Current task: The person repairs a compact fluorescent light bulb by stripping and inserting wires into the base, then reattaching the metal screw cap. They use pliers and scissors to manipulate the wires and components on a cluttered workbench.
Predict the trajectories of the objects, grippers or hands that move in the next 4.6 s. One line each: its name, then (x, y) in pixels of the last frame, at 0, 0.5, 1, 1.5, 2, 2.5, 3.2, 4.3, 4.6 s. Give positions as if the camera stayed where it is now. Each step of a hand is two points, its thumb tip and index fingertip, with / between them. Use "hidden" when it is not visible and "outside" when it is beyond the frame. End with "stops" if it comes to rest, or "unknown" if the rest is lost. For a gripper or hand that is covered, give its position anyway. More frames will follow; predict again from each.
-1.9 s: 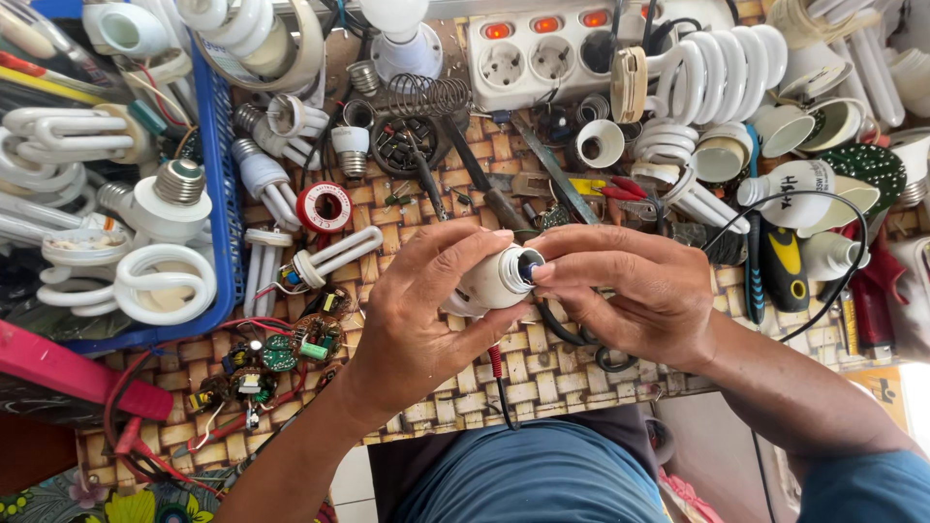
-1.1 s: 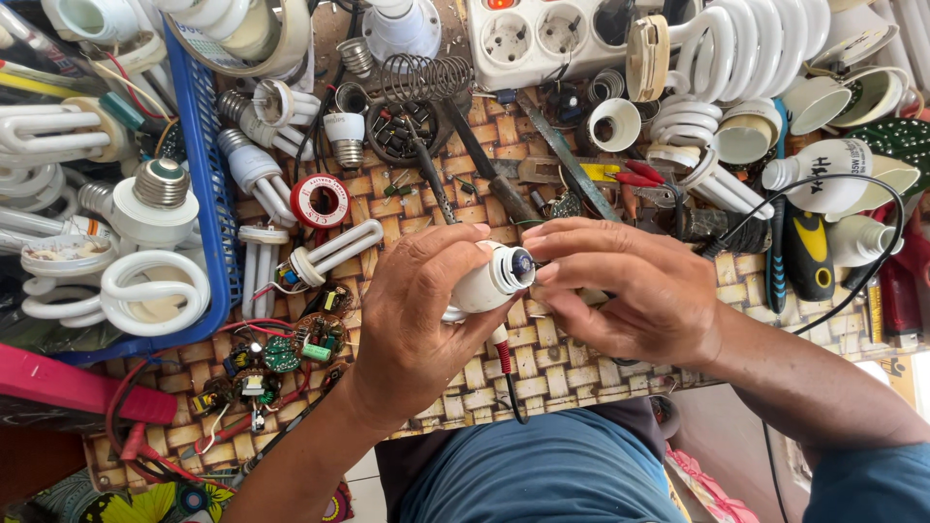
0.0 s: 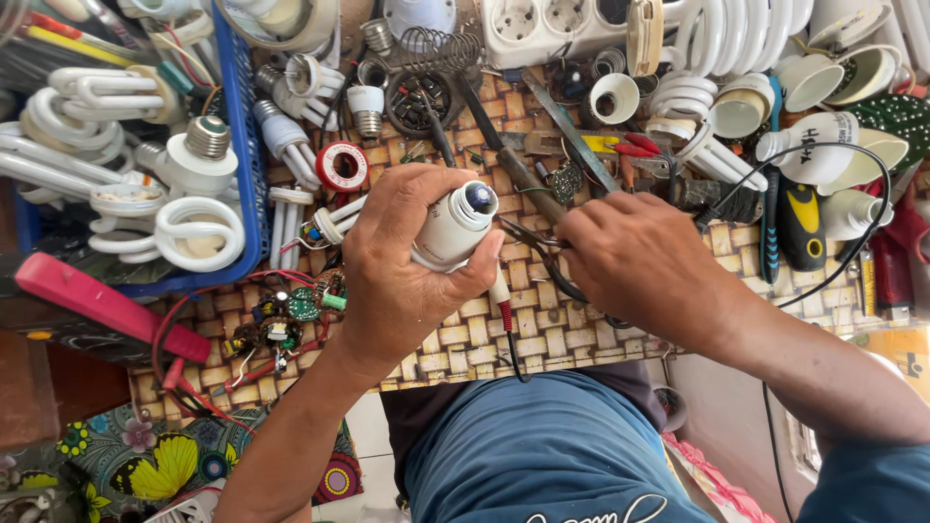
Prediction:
white spiral fluorescent bulb without screw cap: (452, 230) (446, 244) (448, 262) (454, 257) (453, 254) (451, 253) (459, 256) (467, 250) (468, 249)
black-handled needle-nose pliers: (549, 245) (611, 184) (566, 245) (560, 237) (563, 236) (561, 236) (559, 245) (553, 258) (554, 261)
left hand: (495, 229)/(468, 182) (504, 241)/(463, 193) (489, 251)/(453, 212) (493, 249)/(461, 211) (489, 247)/(458, 209) (491, 245)/(461, 208) (495, 258)/(480, 217) (501, 270)/(473, 224) (496, 269)/(472, 224)
right hand: (572, 244)/(578, 241) (623, 204)/(597, 203) (554, 257)/(591, 250) (550, 245)/(576, 243) (561, 243)/(573, 244) (552, 254)/(574, 253) (557, 253)/(587, 259) (543, 268)/(555, 266) (536, 271)/(555, 276)

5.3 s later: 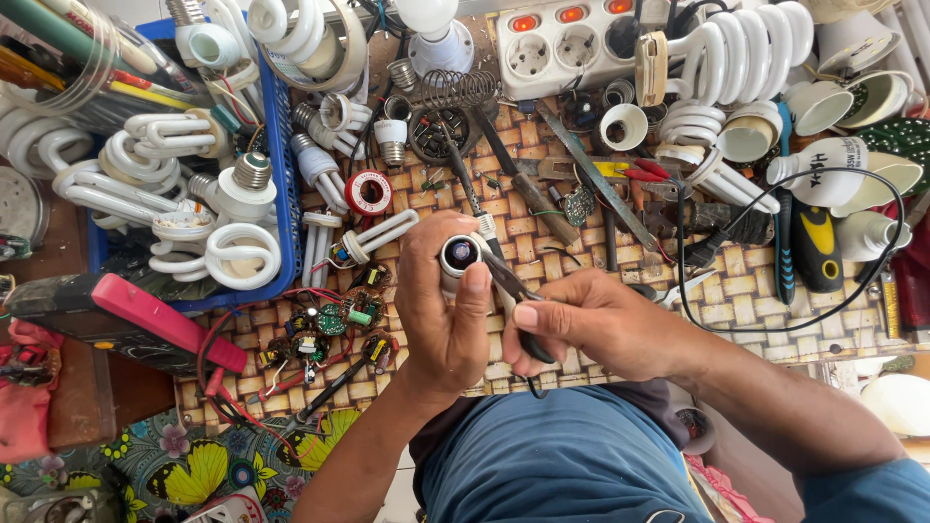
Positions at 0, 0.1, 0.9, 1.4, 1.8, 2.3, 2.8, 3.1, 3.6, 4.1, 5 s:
white spiral fluorescent bulb without screw cap: (461, 266) (467, 267) (478, 314) (490, 333) (504, 355) (509, 341) (507, 349) (507, 350) (421, 339) (412, 337) (467, 311)
black-handled needle-nose pliers: (516, 291) (513, 306) (600, 285) (579, 294) (582, 307) (577, 295) (580, 297) (577, 299) (608, 246) (608, 244) (600, 229)
short black wire piece: (561, 251) (561, 251) (561, 251) (561, 251) (561, 251) (561, 251) (561, 251) (561, 251) (561, 251) (561, 251) (539, 265)
left hand: (472, 273)/(469, 228) (453, 267)/(468, 228) (510, 315)/(515, 285) (519, 325)/(526, 295) (528, 340)/(540, 306) (530, 314)/(528, 283) (519, 307)/(523, 292) (519, 315)/(526, 300) (453, 321)/(446, 307) (438, 318)/(412, 300) (478, 306)/(459, 286)
right hand: (520, 299)/(569, 353) (515, 322)/(544, 376) (581, 293)/(604, 304) (572, 309)/(583, 293) (578, 320)/(594, 310) (570, 306)/(594, 308) (566, 306)/(581, 304) (567, 313)/(592, 315) (599, 262)/(624, 292) (588, 264)/(615, 265) (561, 252)/(571, 252)

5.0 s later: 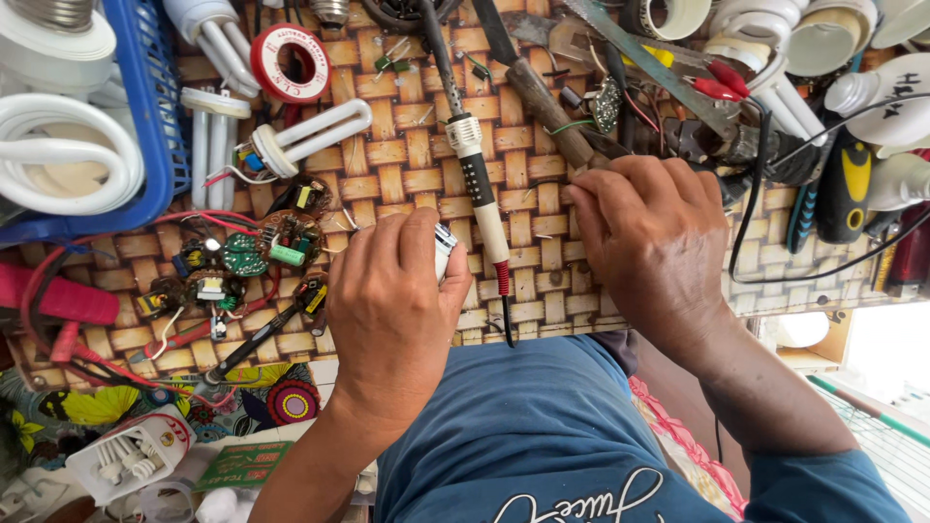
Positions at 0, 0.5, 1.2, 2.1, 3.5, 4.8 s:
white spiral fluorescent bulb without screw cap: (440, 253) (444, 250) hidden (406, 270) (404, 280) (568, 53)
black-handled needle-nose pliers: (618, 151) (636, 162) stops
short black wire piece: (539, 194) (524, 206) (495, 223) (474, 233) hidden hidden
short cream-colored wire piece: (349, 219) hidden hidden hidden hidden (277, 271)
left hand: (454, 244)/(431, 219) (488, 224)/(439, 205) (480, 237)/(478, 223) (450, 235)/(445, 239) (351, 237)/(335, 231) (256, 290)/(251, 281)
right hand: (568, 180)/(581, 180) (552, 207)/(558, 214) (521, 230)/(511, 222) (493, 235)/(484, 222) (432, 297)/(443, 242) (334, 268)/(343, 257)

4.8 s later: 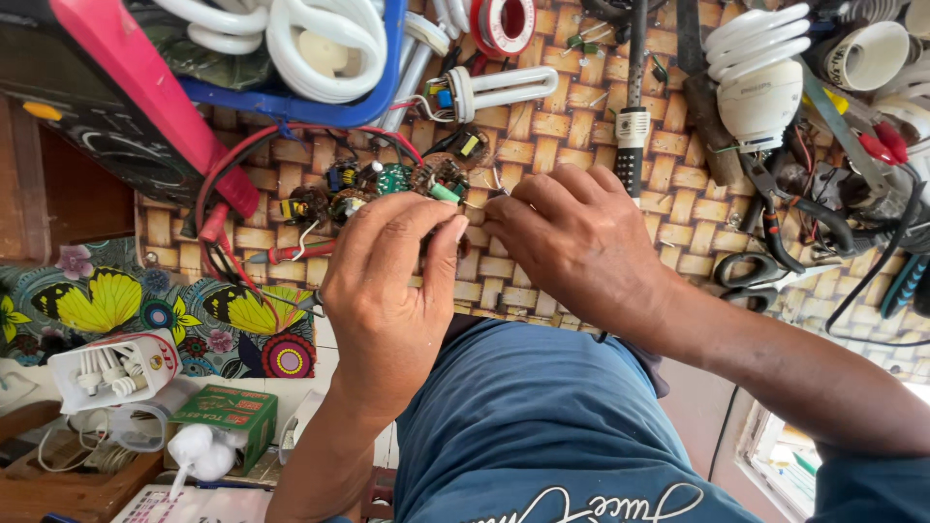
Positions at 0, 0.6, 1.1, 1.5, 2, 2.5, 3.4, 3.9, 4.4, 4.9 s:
black-handled needle-nose pliers: (773, 196) (773, 196) (773, 196) (773, 196) (773, 196) (787, 199) (806, 228) (747, 250) stops
short cream-colored wire piece: (474, 206) (502, 225) (562, 254) (625, 243) (747, 218) (741, 229) (700, 247) (696, 233) (696, 226) (706, 228)
left hand: (453, 218)/(450, 208) (490, 235)/(466, 197) (539, 256)/(537, 231) (602, 235)/(589, 233) (724, 202)/(716, 198) (729, 202)/(713, 201) (701, 207)/(687, 201) (711, 241)/(688, 240) (707, 266)/(708, 218) (711, 227)/(708, 244)
right hand: (487, 222)/(496, 214) (523, 232)/(534, 234) (585, 249)/(578, 252) (673, 232)/(652, 252) (826, 288)/(826, 282) (792, 235)/(808, 252) (804, 258)/(772, 249) (748, 276)/(769, 261) (747, 268)/(787, 285) (754, 254)/(753, 286)

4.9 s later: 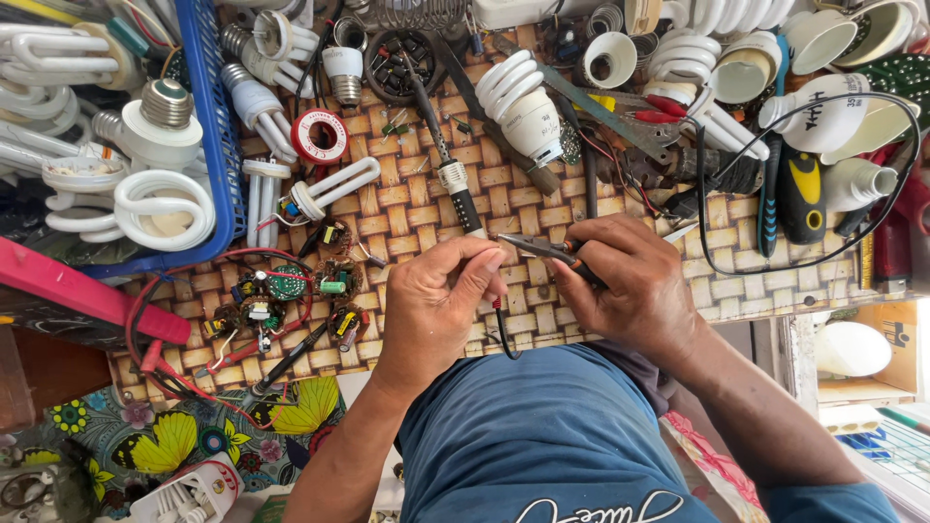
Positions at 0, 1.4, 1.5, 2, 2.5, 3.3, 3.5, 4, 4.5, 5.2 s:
white spiral fluorescent bulb without screw cap: (523, 112) (523, 112) (523, 112) (523, 112) (523, 112) (517, 90) (511, 83) (528, 113) (477, 318) (447, 367)
black-handled needle-nose pliers: (558, 254) (584, 244) (586, 246) (587, 219) stops
short cream-colored wire piece: (497, 248) (523, 257) (523, 256) (506, 262) (552, 236) hidden hidden hidden hidden (481, 316)
left hand: (497, 248)/(508, 260) (516, 254)/(505, 247) (507, 248)/(507, 251) (509, 246)/(502, 240) (543, 232)/(530, 246) (535, 138)/(561, 120) (524, 131)/(547, 113) (548, 133)/(566, 78) (497, 321)/(493, 246) (470, 377)/(480, 320)
right hand: (553, 255)/(581, 278) (573, 249)/(610, 270) (578, 251)/(615, 275) (565, 243)/(611, 231) (579, 233)/(561, 231) (636, 184)/(638, 185) (644, 183)/(647, 188) (658, 182)/(663, 181) (569, 238)/(563, 240) (504, 299)/(495, 298)

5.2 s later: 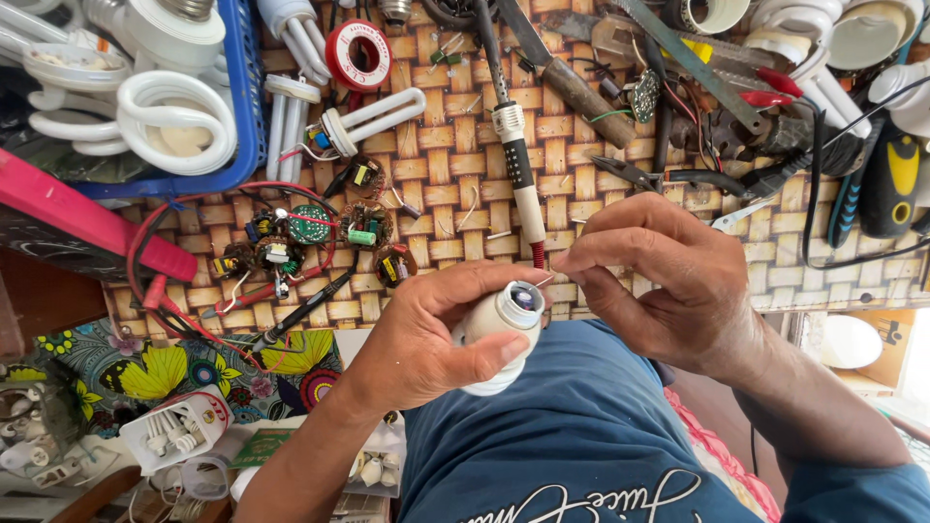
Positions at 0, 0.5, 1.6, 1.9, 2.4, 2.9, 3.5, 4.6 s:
white spiral fluorescent bulb without screw cap: (500, 331) (518, 322) (537, 317) (534, 317) (546, 307) (547, 307) (550, 309) (545, 255)
short cream-colored wire piece: (546, 279) (564, 290) (591, 303) hidden hidden hidden hidden hidden
left hand: (524, 344)/(538, 282) (538, 330)/(560, 279) (563, 331)/(577, 291) (551, 326)/(566, 280) (562, 321)/(556, 279) (565, 322)/(560, 280) (565, 322)/(559, 284) (553, 266)/(544, 227)
right hand: (576, 263)/(566, 260) (592, 278)/(565, 286) (609, 271)/(578, 288) (599, 289)/(586, 288) (590, 332)/(577, 302) (590, 323)/(575, 308) (597, 347)/(576, 312) (578, 257)/(587, 232)

